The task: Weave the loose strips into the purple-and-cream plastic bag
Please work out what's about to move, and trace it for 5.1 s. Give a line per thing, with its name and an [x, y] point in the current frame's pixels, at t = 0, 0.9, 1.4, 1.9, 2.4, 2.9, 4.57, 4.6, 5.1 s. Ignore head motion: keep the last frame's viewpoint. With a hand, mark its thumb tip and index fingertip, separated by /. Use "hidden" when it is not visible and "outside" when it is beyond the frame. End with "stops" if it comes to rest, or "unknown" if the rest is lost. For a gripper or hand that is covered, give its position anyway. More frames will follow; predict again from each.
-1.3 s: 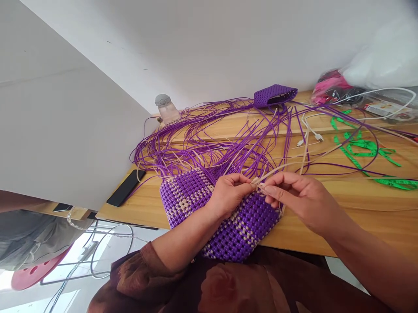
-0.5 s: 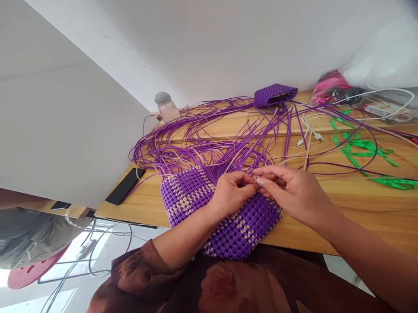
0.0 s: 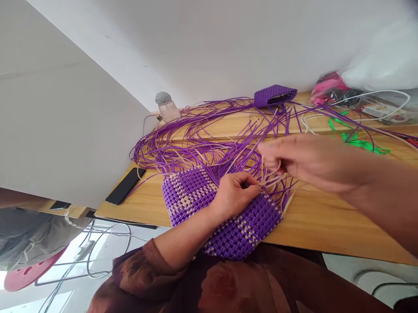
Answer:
purple-and-cream woven plastic bag with loose strip ends: [222, 215] [233, 215] [235, 213] [237, 214] [236, 212] [234, 212] [235, 212] [232, 212] [242, 210]
left hand: [261, 187]/[259, 191] [274, 175]/[265, 177] [273, 173]/[262, 174] [271, 174]/[256, 177] [272, 173]/[257, 175] [273, 170]/[266, 177] [273, 172]/[267, 181] [272, 176]/[267, 182] [275, 184]/[265, 176]
right hand: [261, 141]/[273, 163] [254, 163]/[255, 168] [254, 165]/[252, 170] [259, 162]/[258, 165] [268, 189]/[270, 195] [276, 192]/[271, 192] unknown

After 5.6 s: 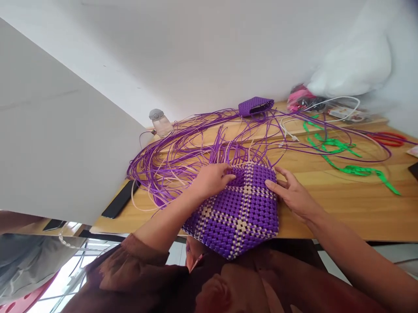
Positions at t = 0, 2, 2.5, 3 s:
purple-and-cream woven plastic bag with loose strip ends: [234, 208] [233, 199] [231, 196] [247, 194]
left hand: [235, 176]/[236, 173] [202, 164]/[205, 165] [191, 145]/[208, 129] [196, 168]/[194, 145]

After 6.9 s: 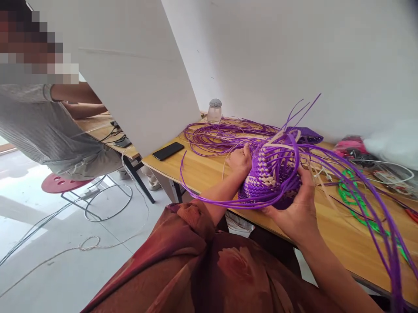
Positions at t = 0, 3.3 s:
purple-and-cream woven plastic bag with loose strip ends: [272, 174] [285, 185]
left hand: [248, 144]/[251, 153] [244, 157]/[248, 161]
right hand: [256, 202]/[294, 168] [292, 195]/[295, 185]

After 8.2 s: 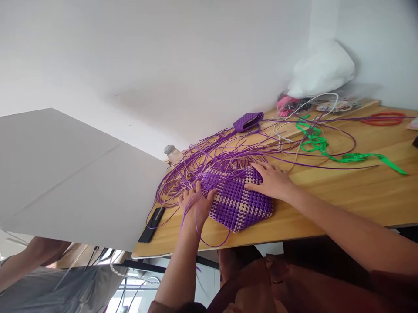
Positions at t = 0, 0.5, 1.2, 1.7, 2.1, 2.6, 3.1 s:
purple-and-cream woven plastic bag with loose strip ends: [235, 197] [252, 217] stops
left hand: [216, 188]/[199, 180] [222, 215]/[206, 193] [224, 221]/[207, 196] [224, 225]/[207, 198] [224, 224]/[207, 198] [233, 237]/[209, 202] [217, 204]/[203, 190]
right hand: [245, 183]/[252, 163] [263, 194]/[263, 172] [259, 191]/[253, 191] [246, 182]/[247, 181] [243, 190]/[230, 176] [236, 101]/[236, 112] [242, 185]/[250, 180]

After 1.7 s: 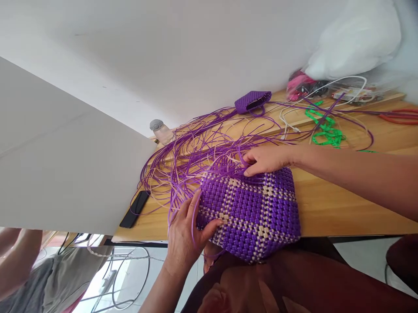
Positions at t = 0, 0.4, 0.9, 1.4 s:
left hand: [218, 220]/[200, 190] [219, 221]/[200, 189] [227, 234]/[202, 194] [213, 200]/[197, 181]
right hand: [247, 175]/[247, 173] [243, 184]/[228, 166] [250, 68]/[246, 85] [243, 178]/[250, 171]

